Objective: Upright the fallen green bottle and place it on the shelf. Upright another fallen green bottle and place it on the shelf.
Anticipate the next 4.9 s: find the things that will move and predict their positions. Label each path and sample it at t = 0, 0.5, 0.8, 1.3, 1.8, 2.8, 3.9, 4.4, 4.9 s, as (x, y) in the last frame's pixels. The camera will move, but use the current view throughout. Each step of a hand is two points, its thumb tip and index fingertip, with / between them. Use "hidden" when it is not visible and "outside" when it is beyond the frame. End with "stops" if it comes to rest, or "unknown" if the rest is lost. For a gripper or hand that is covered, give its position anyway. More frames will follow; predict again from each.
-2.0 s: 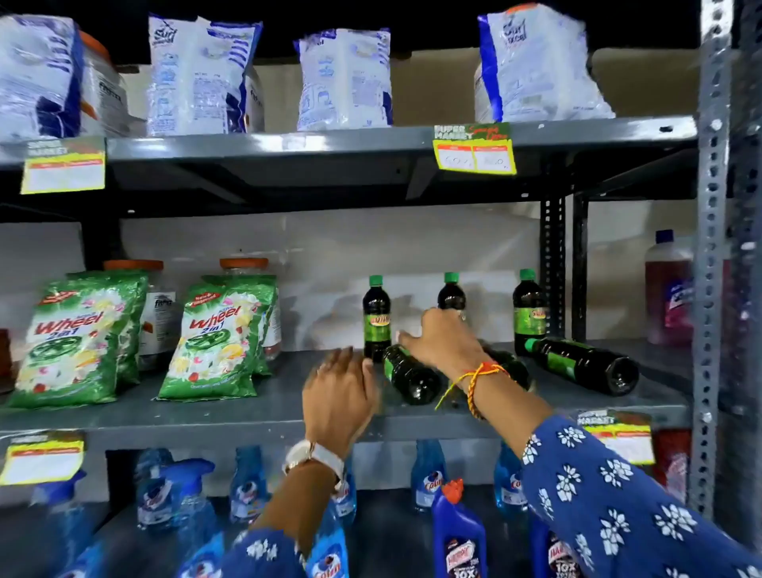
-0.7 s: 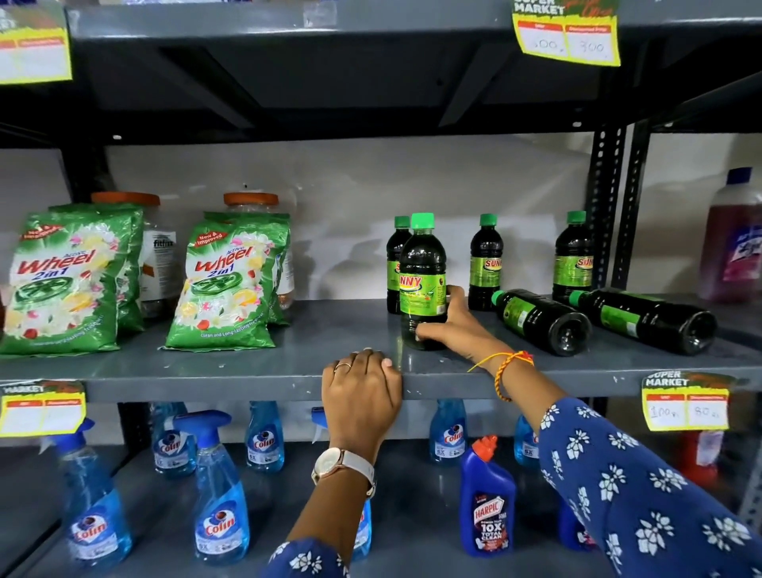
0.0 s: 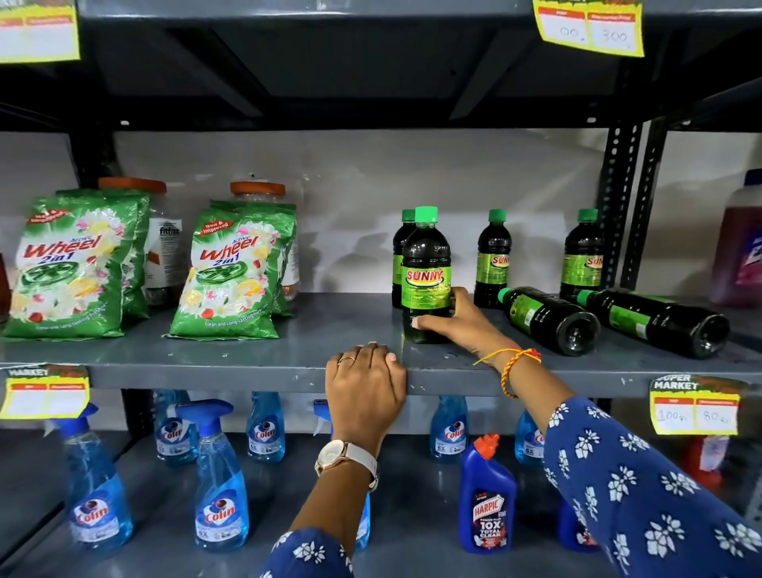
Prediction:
dark Sunny bottle with green cap: (549, 319) (549, 319) (549, 319) (549, 319) (539, 325) (530, 282) (527, 280) (548, 288) (560, 289)
left hand: (388, 356)/(385, 369) (388, 356)/(385, 371) (387, 358)/(383, 373) (387, 358)/(382, 373) (487, 355)/(478, 337) (527, 348)/(514, 363) (524, 350)/(514, 364) stops
right hand: (412, 322)/(434, 295) (417, 335)/(434, 303) (417, 342)/(433, 310) (419, 347)/(437, 310) (517, 276)/(541, 265) (527, 309)/(551, 287) (528, 319)/(539, 297) (551, 334)/(552, 310) (560, 338)/(561, 316)

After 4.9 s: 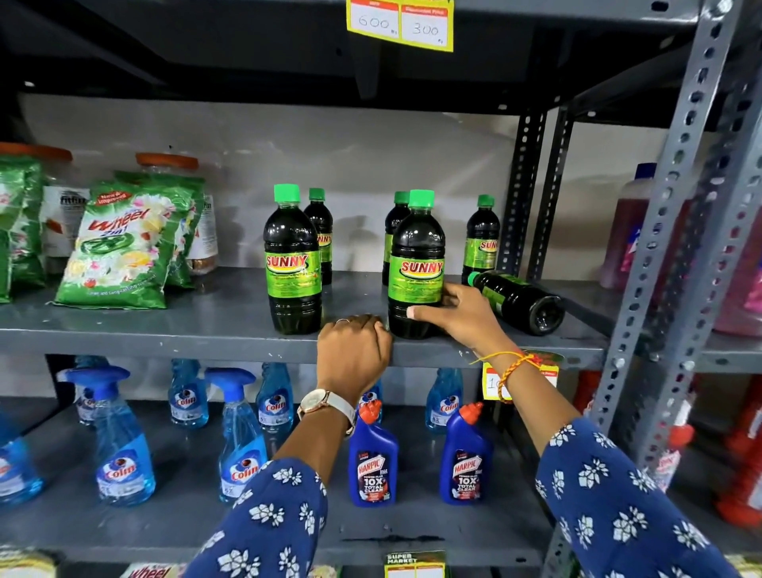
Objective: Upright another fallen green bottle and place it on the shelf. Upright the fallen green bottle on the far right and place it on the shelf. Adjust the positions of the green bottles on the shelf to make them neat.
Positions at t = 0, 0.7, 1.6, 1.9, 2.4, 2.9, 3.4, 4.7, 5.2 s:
dark Sunny bottle with green cap: (517, 300) (511, 301) (509, 267) (509, 266) (507, 265) (509, 265) (516, 269) (532, 269) (532, 269)
left hand: (377, 323)/(373, 341) (455, 335)/(454, 331) (494, 313)/(484, 330) (490, 313)/(478, 332) (489, 314)/(475, 333) (488, 314)/(476, 332) (480, 319)/(474, 333) (380, 288)/(386, 274) (322, 309)/(277, 295)
right hand: (407, 313)/(414, 294) (504, 263)/(522, 271) (504, 282)/(508, 272) (493, 299)/(505, 279) (502, 301)/(511, 277) (497, 298)/(523, 271) (505, 304)/(525, 272) (468, 307)/(499, 267) (392, 326)/(399, 300)

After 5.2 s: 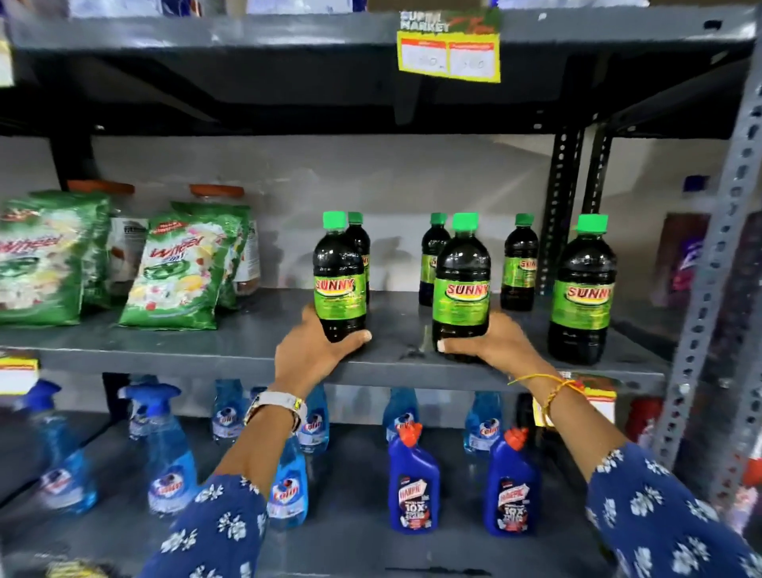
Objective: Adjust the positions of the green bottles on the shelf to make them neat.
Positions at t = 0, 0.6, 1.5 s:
left hand: (367, 330)/(322, 316) (363, 328)/(320, 322) (482, 334)/(441, 312)
right hand: (437, 348)/(442, 321) (435, 346)/(446, 318) (565, 351)/(565, 327)

